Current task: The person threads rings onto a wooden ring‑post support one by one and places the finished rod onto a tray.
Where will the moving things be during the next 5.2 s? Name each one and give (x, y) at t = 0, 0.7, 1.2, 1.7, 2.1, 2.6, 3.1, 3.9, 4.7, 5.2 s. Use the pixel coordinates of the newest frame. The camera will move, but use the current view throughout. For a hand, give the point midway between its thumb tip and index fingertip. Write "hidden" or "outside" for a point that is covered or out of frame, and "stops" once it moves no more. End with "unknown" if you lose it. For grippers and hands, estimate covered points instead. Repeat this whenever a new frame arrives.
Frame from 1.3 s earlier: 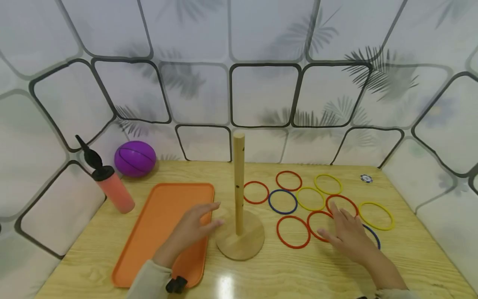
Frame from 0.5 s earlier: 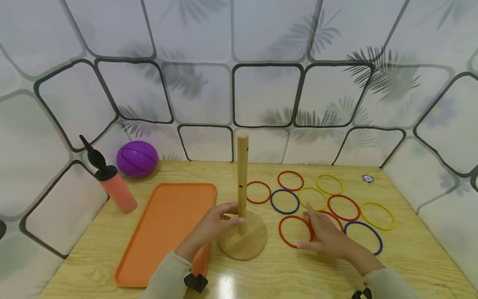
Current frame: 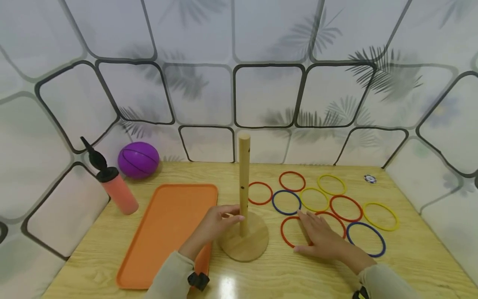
red plastic ring: (297, 233) (297, 233) (297, 233) (296, 231) (296, 227) (307, 207) (315, 186) (300, 149) (268, 130) (259, 142)
left hand: (246, 213) (244, 214) (238, 228) (233, 234) (233, 236) unknown
right hand: (295, 228) (295, 230) (295, 230) (295, 230) (294, 225) (306, 204) (315, 181) (312, 139) (279, 120) (267, 130)

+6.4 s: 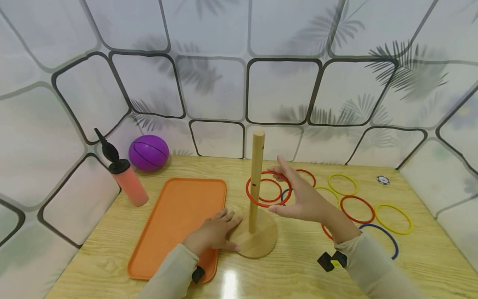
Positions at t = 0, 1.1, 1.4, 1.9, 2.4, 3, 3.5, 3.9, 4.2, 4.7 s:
red plastic ring: (269, 189) (259, 229) (258, 232) stops
right hand: (273, 181) (258, 222) (258, 225) (259, 228) (260, 228) (284, 227) (341, 225) (375, 230) (382, 235) (376, 241)

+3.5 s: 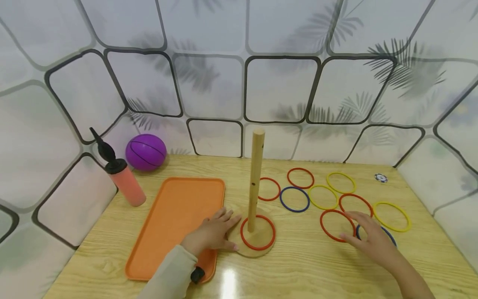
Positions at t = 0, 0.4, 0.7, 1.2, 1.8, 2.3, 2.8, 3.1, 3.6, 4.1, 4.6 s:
blue plastic ring: (376, 239) (376, 239) (376, 239) (376, 240) (377, 240) (379, 237) (380, 227) (372, 210) (363, 213) (348, 220) (335, 208)
right hand: (340, 223) (373, 228) (380, 233) (375, 239) (375, 239) (379, 236) (378, 221) (379, 215) (374, 218) (364, 218) (352, 196)

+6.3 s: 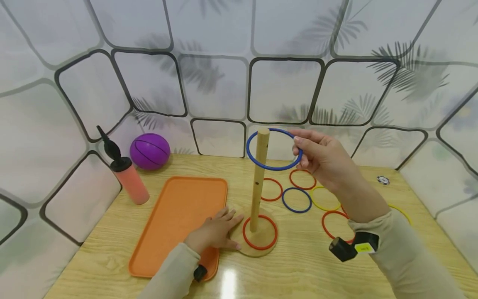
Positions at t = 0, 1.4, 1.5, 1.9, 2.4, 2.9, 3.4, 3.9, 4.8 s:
blue plastic ring: (274, 149) (264, 222) (263, 225) (264, 230) stops
right hand: (291, 136) (272, 208) (271, 211) (272, 216) (280, 223) (298, 223) (327, 227) (336, 230) (329, 242)

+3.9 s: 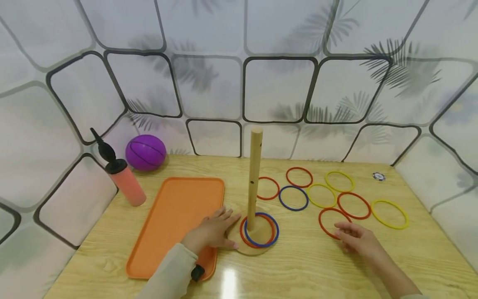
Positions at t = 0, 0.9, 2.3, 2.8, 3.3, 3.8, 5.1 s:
red plastic ring: (336, 223) (329, 225) (334, 221) (337, 228) (332, 222) (327, 203) (280, 133)
right hand: (332, 227) (326, 239) (335, 227) (345, 215) (342, 210) (341, 189) (300, 121)

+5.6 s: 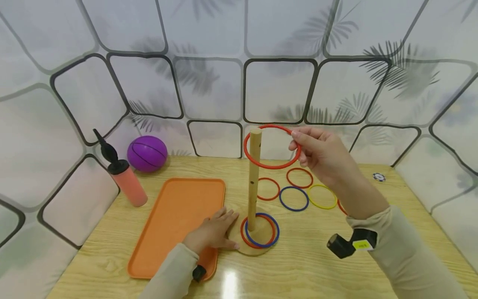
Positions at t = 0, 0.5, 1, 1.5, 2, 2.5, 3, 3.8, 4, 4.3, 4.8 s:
red plastic ring: (273, 147) (268, 176) (268, 197) (264, 215) (263, 223) (262, 226) (254, 234) stops
right hand: (291, 135) (285, 163) (281, 185) (277, 204) (274, 214) (274, 221) (284, 226) (299, 207) (294, 208) (291, 211) (291, 212)

